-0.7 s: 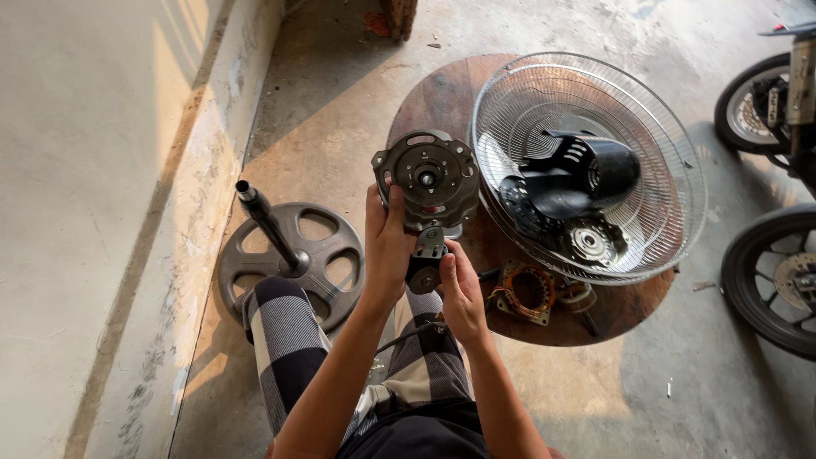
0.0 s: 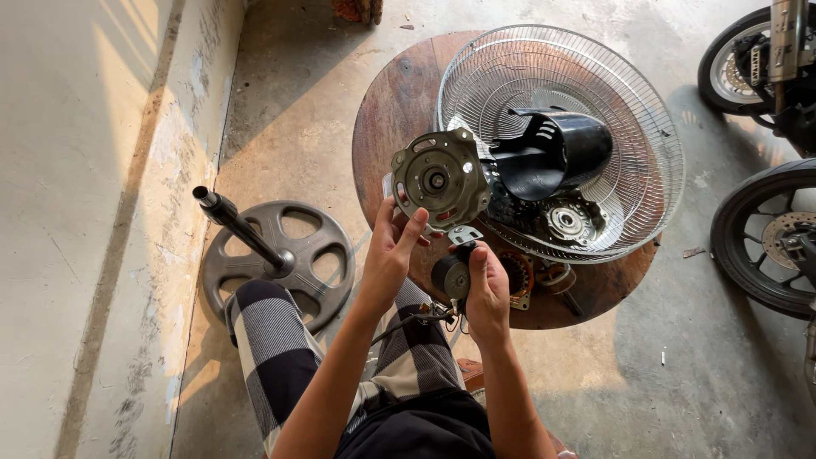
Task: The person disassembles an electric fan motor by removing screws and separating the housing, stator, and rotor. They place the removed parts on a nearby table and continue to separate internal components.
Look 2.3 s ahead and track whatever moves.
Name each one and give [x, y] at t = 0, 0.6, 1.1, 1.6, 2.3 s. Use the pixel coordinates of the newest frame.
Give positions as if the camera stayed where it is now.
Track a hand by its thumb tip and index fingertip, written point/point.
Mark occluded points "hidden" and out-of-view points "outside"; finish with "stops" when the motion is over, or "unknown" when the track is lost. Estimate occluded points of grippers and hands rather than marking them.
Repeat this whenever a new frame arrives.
metal motor housing with black bracket: [441, 200] [389, 165] [379, 118] [394, 108] [409, 104]
left hand: [420, 214]/[421, 199] [403, 216]/[363, 164] [381, 160]/[357, 122] [392, 133]/[377, 107] [391, 143]/[389, 122]
right hand: [484, 250]/[453, 249] [426, 216]/[411, 208] [416, 172]/[409, 162] [440, 162]/[430, 158] [445, 169]/[435, 163]

